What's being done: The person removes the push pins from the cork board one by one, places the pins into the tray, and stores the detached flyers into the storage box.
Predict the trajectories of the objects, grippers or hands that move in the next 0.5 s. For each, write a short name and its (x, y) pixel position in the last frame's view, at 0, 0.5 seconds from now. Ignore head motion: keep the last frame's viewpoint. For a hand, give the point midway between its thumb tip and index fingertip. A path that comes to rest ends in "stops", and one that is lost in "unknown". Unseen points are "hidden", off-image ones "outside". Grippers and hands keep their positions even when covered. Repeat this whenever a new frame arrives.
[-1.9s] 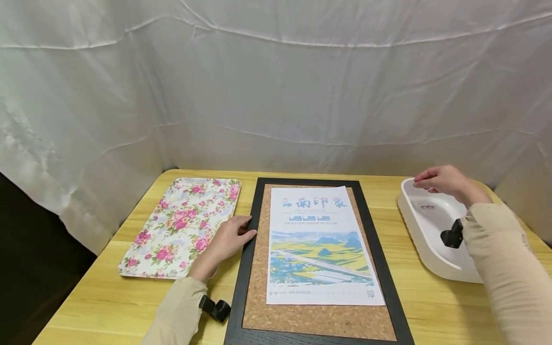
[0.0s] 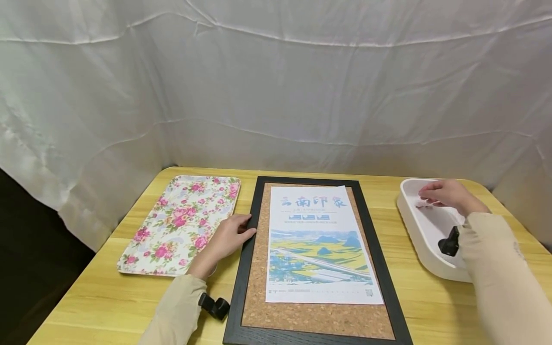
right hand: (421, 196) (411, 168)

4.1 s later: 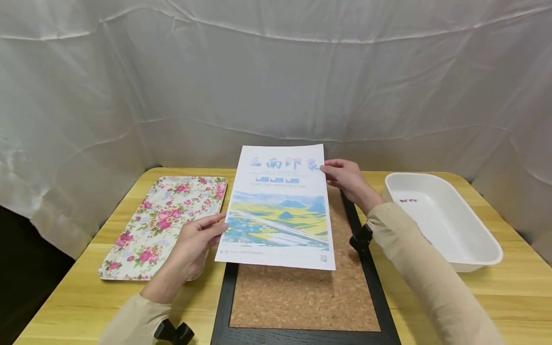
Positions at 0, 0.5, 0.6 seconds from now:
landscape flyer: (279, 203) (261, 201) (258, 201)
left hand: (228, 219) (212, 217) (210, 217)
right hand: (323, 166) (306, 164) (304, 164)

